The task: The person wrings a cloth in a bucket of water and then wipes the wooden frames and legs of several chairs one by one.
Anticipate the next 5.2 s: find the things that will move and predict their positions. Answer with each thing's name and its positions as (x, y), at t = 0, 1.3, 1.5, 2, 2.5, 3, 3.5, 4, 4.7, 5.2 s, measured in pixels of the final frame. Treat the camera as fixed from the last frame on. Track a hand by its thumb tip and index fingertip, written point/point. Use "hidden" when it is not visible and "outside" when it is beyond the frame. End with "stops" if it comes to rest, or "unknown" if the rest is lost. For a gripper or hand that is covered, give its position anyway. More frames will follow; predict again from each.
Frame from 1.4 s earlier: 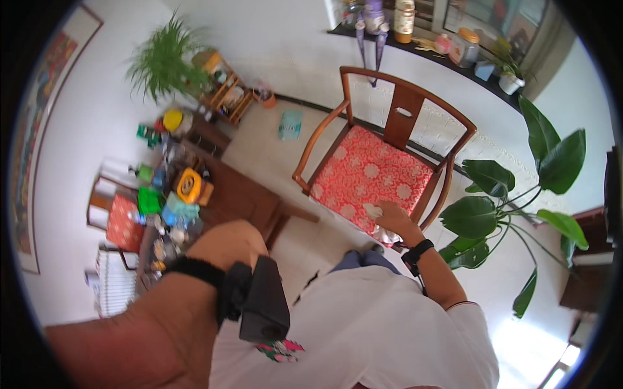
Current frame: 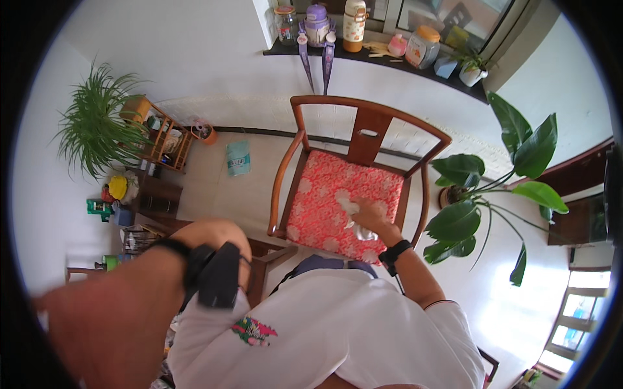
white cloth: (355, 214) (377, 161) (370, 182) (431, 148) (432, 199) (417, 215) (411, 212) (416, 230) (415, 250) (399, 284)
right hand: (353, 217)/(352, 201) (386, 175)/(392, 158) (387, 180)/(387, 172) (455, 144)/(447, 135) (463, 200)/(463, 193) (413, 217)/(428, 205) (413, 213)/(424, 209) (418, 233)/(430, 228) (412, 254)/(425, 252) (390, 287)/(403, 287)

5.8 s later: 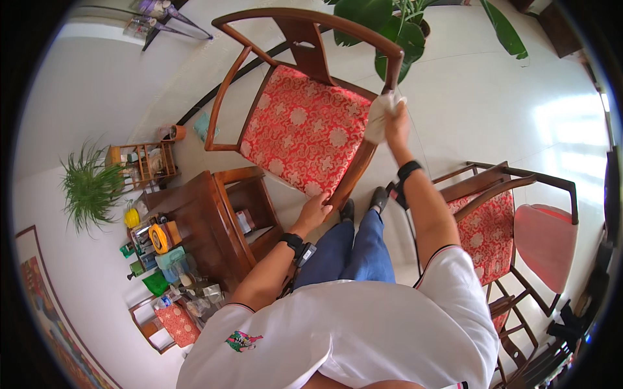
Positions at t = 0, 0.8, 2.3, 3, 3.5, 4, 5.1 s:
white cloth: (383, 114) (365, 138) (326, 199) (399, 144) (377, 70) (391, 76) (363, 153)
left hand: (328, 207)/(325, 193) (304, 220)/(304, 212) (323, 179)/(325, 170) (369, 148)/(355, 135) (366, 150)/(355, 140) stops
right hand: (382, 108)/(392, 103) (365, 133)/(379, 131) (320, 206)/(337, 197) (404, 156)/(409, 139) (371, 86)/(381, 62) (377, 104)/(384, 82) (350, 172)/(349, 163)

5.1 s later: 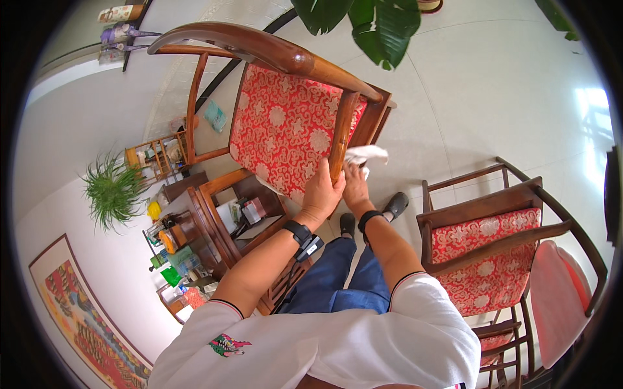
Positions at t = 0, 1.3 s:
white cloth: (363, 157) (381, 273)
right hand: (345, 180)/(345, 168) (370, 276)/(379, 271)

